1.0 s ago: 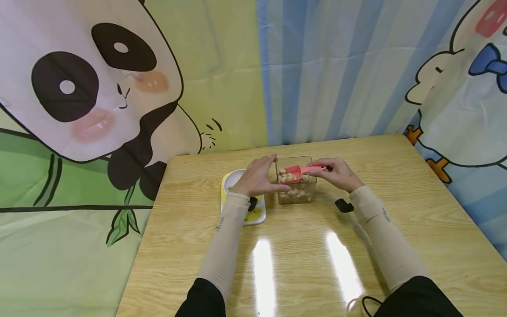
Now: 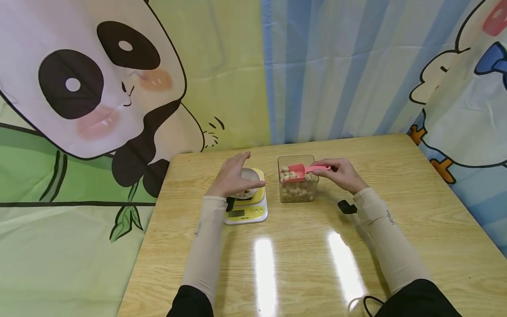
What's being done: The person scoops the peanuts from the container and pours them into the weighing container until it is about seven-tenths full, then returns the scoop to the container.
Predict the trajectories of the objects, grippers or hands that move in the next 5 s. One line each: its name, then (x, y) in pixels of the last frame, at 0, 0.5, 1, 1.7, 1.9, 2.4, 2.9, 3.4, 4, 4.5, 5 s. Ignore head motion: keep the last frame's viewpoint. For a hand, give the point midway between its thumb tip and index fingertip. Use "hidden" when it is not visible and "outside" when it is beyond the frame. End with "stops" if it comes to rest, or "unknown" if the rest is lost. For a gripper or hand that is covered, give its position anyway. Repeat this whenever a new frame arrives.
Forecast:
pink plastic scoop: (303, 170) (303, 169) (305, 169) (304, 164) (300, 163) (286, 162) (271, 163) (265, 168) (271, 162) (293, 158) (305, 161)
scoopful of peanuts: (288, 175) (288, 175) (290, 173) (288, 168) (285, 167) (270, 166) (256, 167) (251, 177) hidden hidden hidden
left hand: (255, 167) (242, 175) (240, 180) stops
right hand: (313, 168) (314, 169) (316, 168) (315, 163) (312, 162) (296, 160) (280, 160) (270, 166) (278, 160) (303, 156) (315, 159)

